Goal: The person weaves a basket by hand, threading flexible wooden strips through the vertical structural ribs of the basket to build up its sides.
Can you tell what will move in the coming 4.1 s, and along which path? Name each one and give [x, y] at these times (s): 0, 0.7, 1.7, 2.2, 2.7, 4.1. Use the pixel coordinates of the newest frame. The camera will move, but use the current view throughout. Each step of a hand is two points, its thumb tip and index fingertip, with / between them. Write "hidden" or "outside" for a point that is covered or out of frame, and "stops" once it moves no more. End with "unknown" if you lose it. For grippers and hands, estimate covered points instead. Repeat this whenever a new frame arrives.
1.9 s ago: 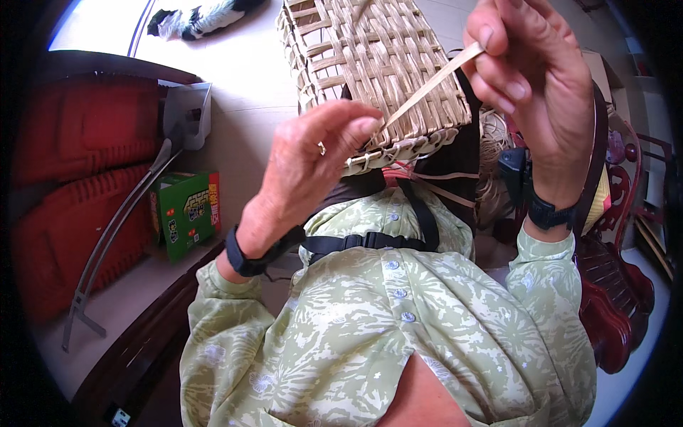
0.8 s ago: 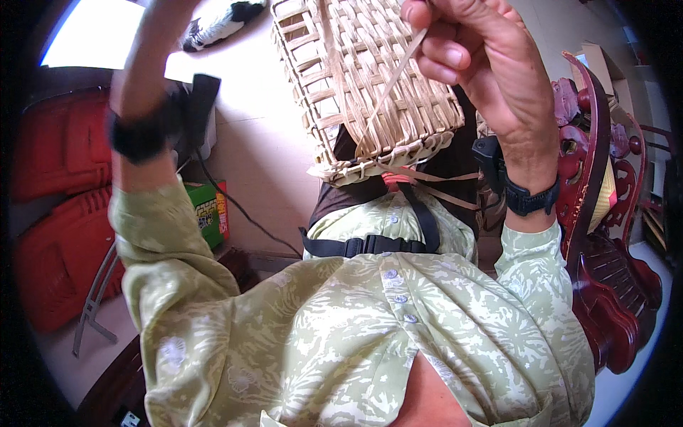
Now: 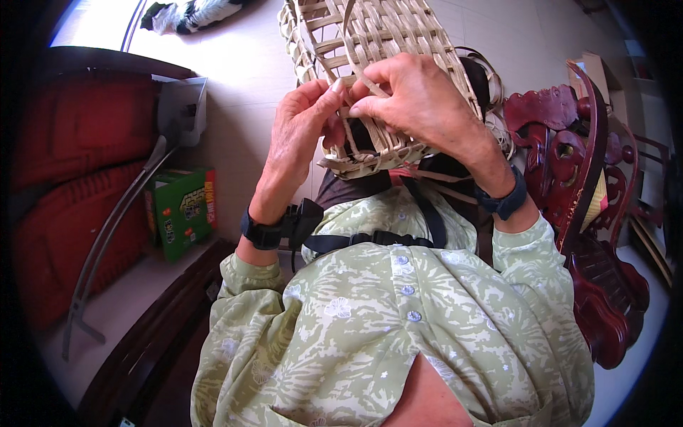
woven basket: [374, 69] [372, 92] [375, 90] [376, 88] [376, 78] [378, 93]
long flexible weaving strip: [354, 59] [413, 121] [305, 150] [275, 178] [323, 77] [334, 127]
left hand: [336, 86]/[346, 99] [349, 106]/[356, 98] [176, 76]/[196, 80] [132, 130]/[115, 117] [353, 101]/[351, 104] [372, 150]/[359, 133]
right hand: [357, 107]/[367, 97] [458, 77]/[454, 77] [376, 124]/[375, 113] [378, 117]/[376, 110] [370, 118]/[371, 107] [382, 147]/[384, 135]

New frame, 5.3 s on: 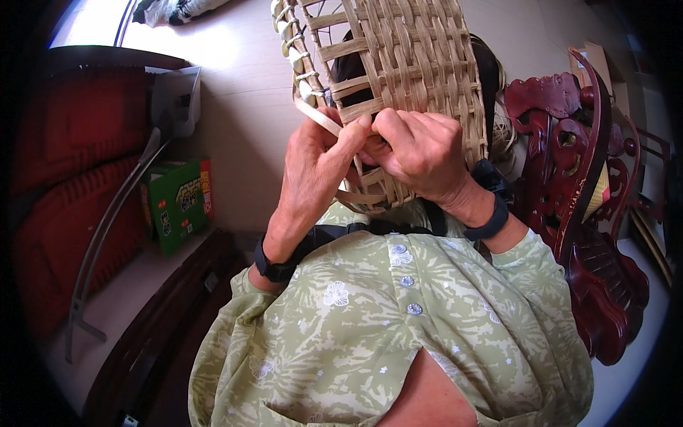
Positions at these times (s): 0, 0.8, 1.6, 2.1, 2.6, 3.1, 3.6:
woven basket: [386, 91] [387, 88] [384, 87] [370, 88] [367, 80] [371, 86] [384, 82]
long flexible weaving strip: [320, 117] [316, 114] [305, 125] [305, 131] [302, 127] [324, 139] [391, 167]
left hand: [365, 121]/[361, 124] [356, 116]/[362, 126] [346, 124]/[354, 129] [338, 129]/[346, 124] [332, 133]/[339, 122] [333, 140]/[352, 142] [330, 49]/[321, 71]
right hand: [364, 138]/[390, 138] [366, 140]/[378, 129] [357, 124]/[369, 126] [391, 101]/[370, 110] [358, 94]/[357, 100] [382, 155]/[395, 178] [414, 151]/[417, 191]

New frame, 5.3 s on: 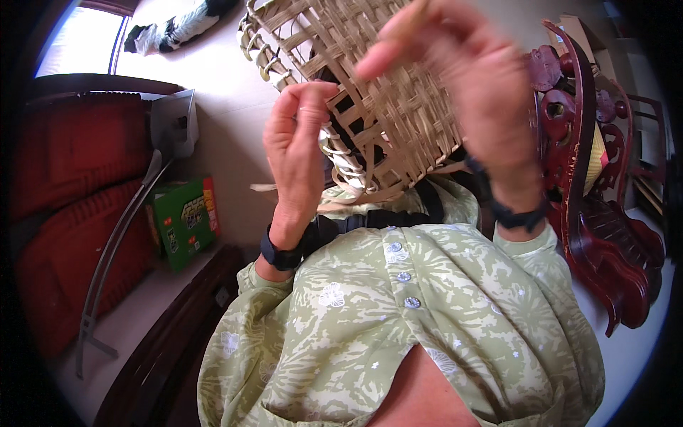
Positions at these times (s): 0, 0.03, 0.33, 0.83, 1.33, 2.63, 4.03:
woven basket: [363, 91] [363, 89] [369, 78] [368, 82] [347, 82] [344, 86] [343, 87]
long flexible weaving strip: [400, 43] [374, 62] [530, 94] [387, 135] [353, 80] [333, 91] [376, 75]
left hand: [324, 92]/[335, 87] [334, 94]/[336, 86] [367, 87]/[358, 73] [368, 102]/[366, 87] [340, 102]/[333, 94] [339, 92]/[323, 98] [296, 107]/[295, 94]
right hand: [410, 35]/[392, 46] outside/[422, 6] [635, 142]/[615, 124] [396, 145]/[409, 117] [371, 72]/[380, 67] [357, 95]/[362, 90] [365, 106]/[382, 113]

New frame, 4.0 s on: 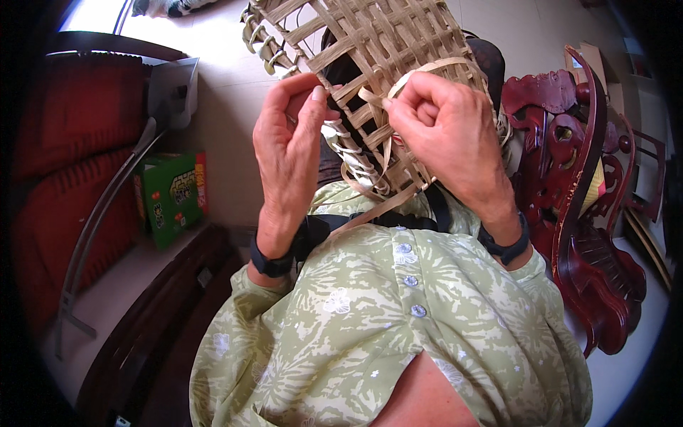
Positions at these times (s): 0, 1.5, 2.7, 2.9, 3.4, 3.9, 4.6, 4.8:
woven basket: [374, 80] [366, 81] [374, 80] [374, 83] [377, 74] [375, 70] [382, 69] [382, 70]
long flexible weaving strip: [411, 75] [394, 100] [363, 39] [356, 44] [332, 12] [373, 34] [443, 54] [494, 56]
left hand: [320, 93]/[319, 79] [347, 73]/[349, 53] [336, 55]/[335, 55] [354, 71]/[345, 55] [360, 81]/[349, 59] [360, 73]/[345, 57] [345, 77]/[341, 57] [351, 76]/[346, 56]
right hand: [394, 105]/[411, 115] [406, 66]/[411, 60] [365, 27]/[363, 39] outside [355, 71]/[370, 56] outside outside unknown

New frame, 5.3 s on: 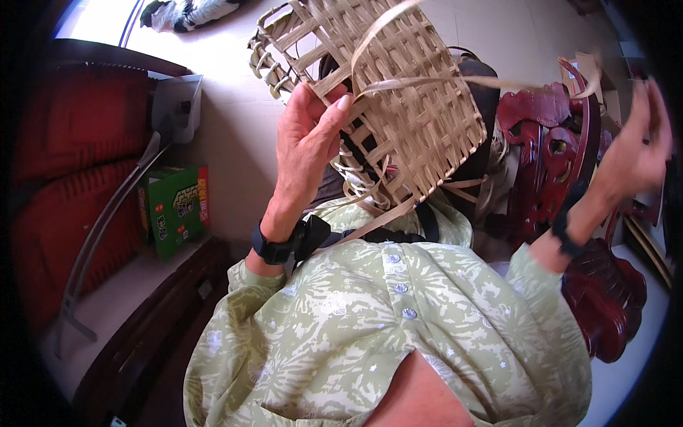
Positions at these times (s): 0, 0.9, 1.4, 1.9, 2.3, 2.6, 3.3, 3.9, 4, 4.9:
woven basket: [374, 94] [370, 96] [370, 100] [363, 100] [366, 98] [367, 85] [360, 83] [357, 86] [357, 87] [348, 84]
long flexible weaving strip: [459, 80] [395, 50] [471, 66] [354, 33] [441, 76] [432, 62] [392, 28] [355, 50] [362, 75] [321, 73]
left hand: [347, 100]/[344, 89] [344, 86]/[345, 85] [333, 88]/[336, 96] [336, 85]/[340, 86] [342, 86]/[349, 87] [353, 93]/[353, 87] [352, 91]/[349, 96] [348, 95]/[344, 95] stops

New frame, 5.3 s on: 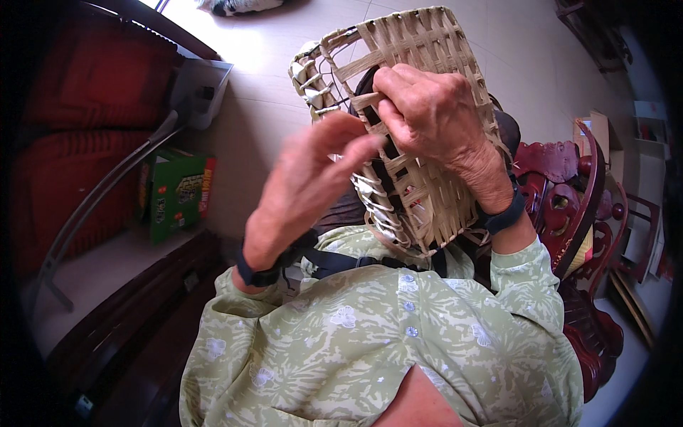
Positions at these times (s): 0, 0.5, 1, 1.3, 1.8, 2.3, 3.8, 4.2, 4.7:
woven basket: [400, 128] [407, 125] [405, 126] [404, 127] [401, 126] [397, 127] [408, 125] [407, 125] [417, 126]
long flexible weaving strip: [368, 100] [366, 90] [411, 111] [407, 99] [407, 100] [394, 106] [363, 71] [371, 87] [414, 109]
left hand: [372, 132]/[364, 128] [378, 91]/[371, 79] [382, 97]/[366, 89] [375, 67]/[371, 84] [366, 53]/[362, 83] [366, 66]/[358, 96] [351, 61]/[351, 68] [339, 62]/[343, 56] [329, 54]/[307, 36]
right hand: [388, 99]/[390, 88] [384, 93]/[384, 81] [431, 116]/[444, 113] [426, 108]/[439, 122] [432, 112]/[435, 122] [420, 110]/[423, 126] [371, 69]/[373, 68] [371, 75]/[373, 73] [387, 79]/[406, 86]

